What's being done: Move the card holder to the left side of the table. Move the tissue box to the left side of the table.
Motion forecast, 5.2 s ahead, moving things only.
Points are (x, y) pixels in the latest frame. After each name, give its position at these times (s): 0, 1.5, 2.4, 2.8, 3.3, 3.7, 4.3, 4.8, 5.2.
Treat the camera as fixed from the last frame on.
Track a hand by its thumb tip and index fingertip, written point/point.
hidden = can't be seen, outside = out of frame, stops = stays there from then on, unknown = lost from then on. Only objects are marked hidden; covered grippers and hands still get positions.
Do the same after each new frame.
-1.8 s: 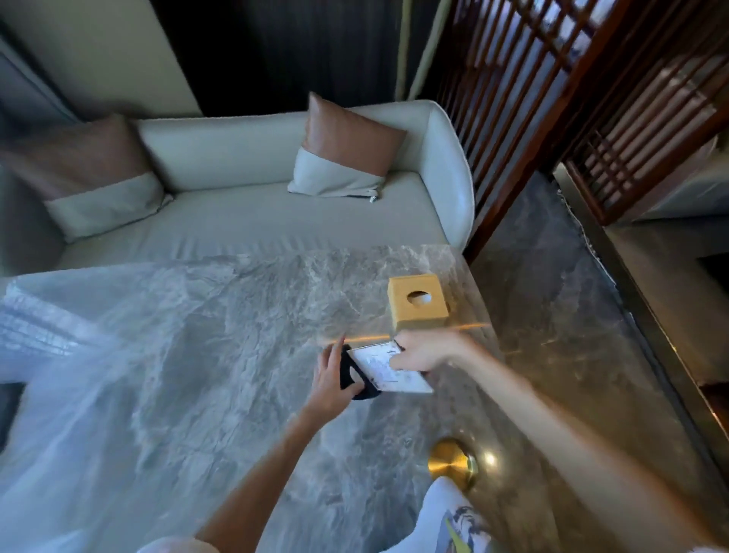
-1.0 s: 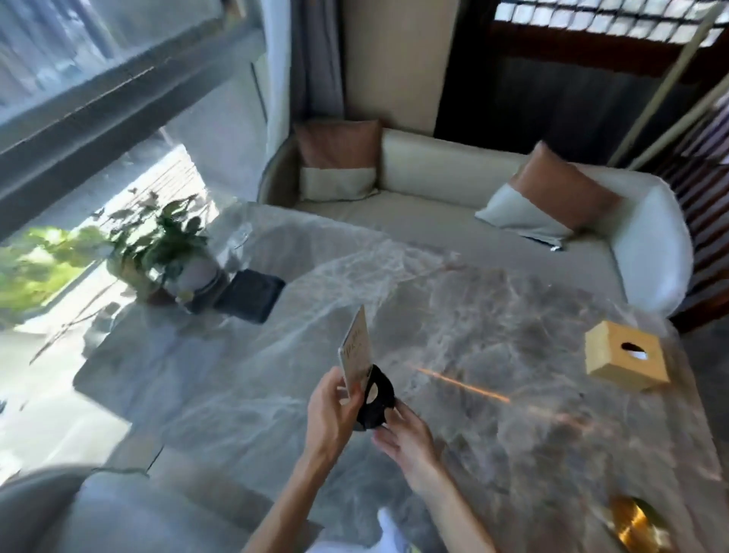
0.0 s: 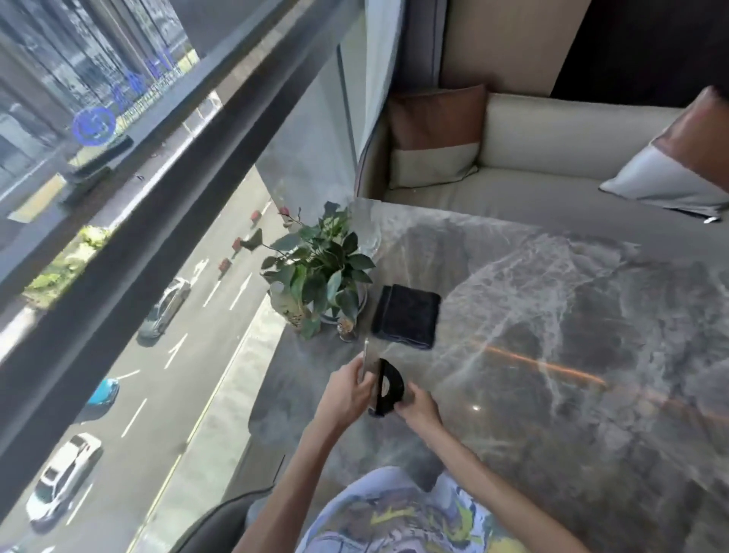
card holder with black round base: (378, 382) (358, 373) stops
left hand: (368, 374)/(378, 370) (344, 370)/(350, 375) (532, 395)/(518, 361) (722, 490)/(693, 452) outside outside outside outside outside
right hand: (399, 406)/(392, 385) (369, 391)/(372, 369) (641, 466)/(670, 448) outside outside outside outside outside outside

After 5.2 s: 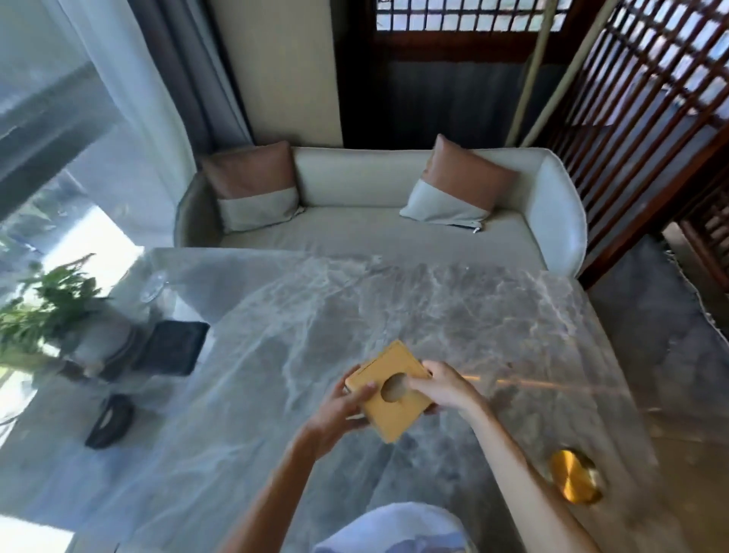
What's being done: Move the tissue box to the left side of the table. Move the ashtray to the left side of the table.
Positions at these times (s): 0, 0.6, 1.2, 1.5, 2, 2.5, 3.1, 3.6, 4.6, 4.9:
wooden tissue box: (392, 390) (353, 436) (285, 433) (217, 416) (182, 413) (199, 302) (270, 309) stops
round gold ashtray: (575, 475) (575, 475) (575, 475) (575, 475) (575, 475) (575, 475) (575, 475) (575, 475) (575, 475) (588, 487)
left hand: (379, 385)/(371, 373) (337, 458)/(326, 449) (234, 448)/(249, 437) (157, 419)/(178, 414) (116, 408)/(140, 407) (161, 292)/(166, 297) (237, 297)/(239, 301) (242, 289)/(240, 274) (570, 433)/(561, 433) (587, 469)/(583, 465)
right hand: (403, 378)/(405, 378) (381, 452)/(380, 426) (298, 441)/(302, 419) (218, 422)/(225, 408) (163, 408)/(187, 399) (180, 289)/(197, 288) (252, 294)/(267, 296) (274, 298)/(287, 300) (620, 488)/(609, 497) (602, 496)/(605, 496)

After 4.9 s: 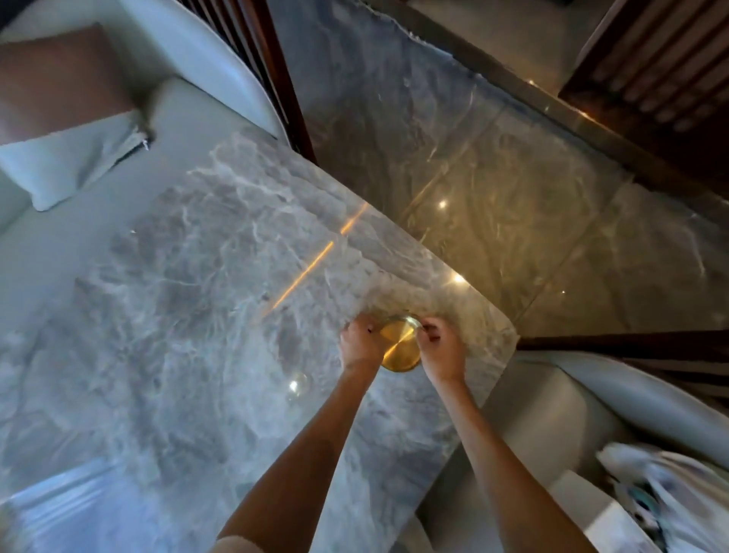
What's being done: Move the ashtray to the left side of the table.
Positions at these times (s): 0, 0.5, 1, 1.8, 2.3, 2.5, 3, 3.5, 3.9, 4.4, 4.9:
round gold ashtray: (400, 343) (392, 345) outside outside outside outside outside outside outside outside outside
left hand: (386, 335)/(382, 334) (360, 346)/(365, 335) outside outside outside outside outside outside outside outside outside
right hand: (416, 333)/(419, 326) (407, 332)/(409, 323) outside/(100, 548) outside outside outside outside outside outside outside outside

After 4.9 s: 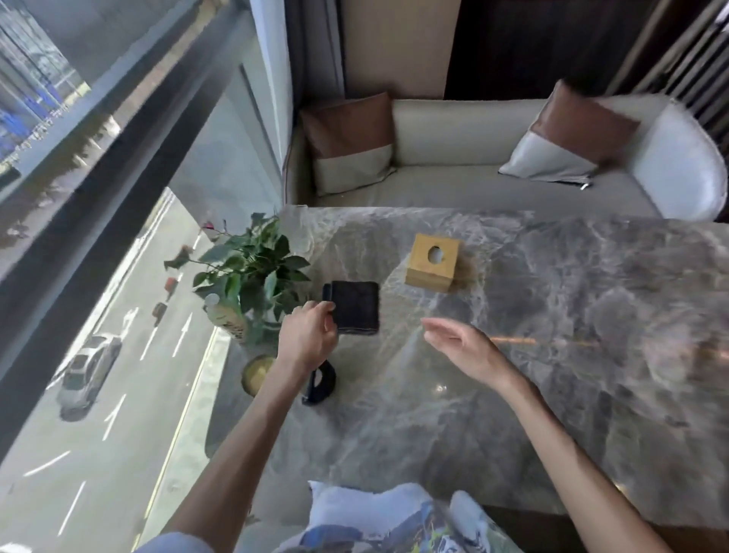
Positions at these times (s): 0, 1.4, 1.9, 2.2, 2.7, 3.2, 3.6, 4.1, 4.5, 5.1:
wooden tissue box: (433, 261) (433, 260) (433, 265) (433, 266) (370, 235) (352, 258) stops
left hand: (328, 319)/(332, 307) (417, 245)/(410, 246) (418, 258)/(421, 259) (418, 257)/(420, 257) (353, 228)/(356, 231) (334, 253)/(337, 257) (334, 253)/(337, 256) (334, 250)/(338, 248) stops
right hand: (425, 335)/(419, 322) (444, 241)/(464, 234) (444, 263)/(461, 242) (442, 262)/(453, 248) (373, 231)/(386, 217) (354, 252)/(372, 242) (356, 251)/(371, 243) stops

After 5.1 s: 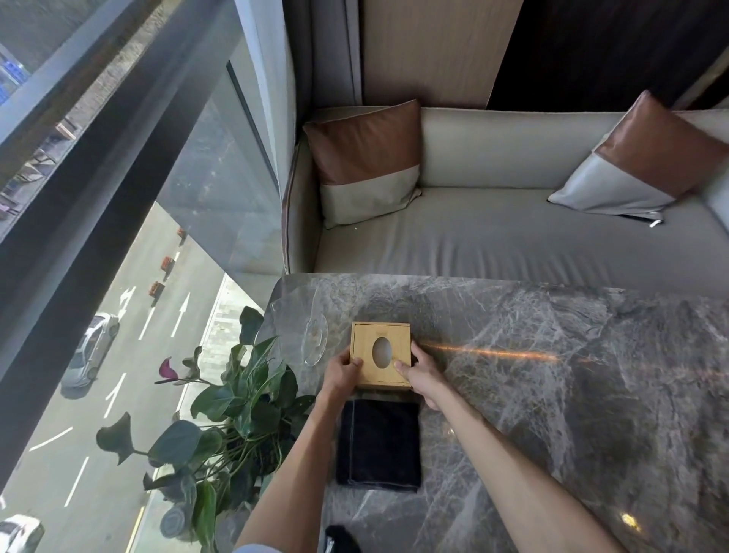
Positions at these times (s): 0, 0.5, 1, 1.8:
left hand: (359, 362)/(362, 353) (359, 360)/(364, 350) (361, 369)/(345, 329) (365, 382)/(361, 327)
right hand: (394, 364)/(406, 341) (394, 365)/(402, 342) (390, 363)/(418, 329) (392, 391)/(404, 327)

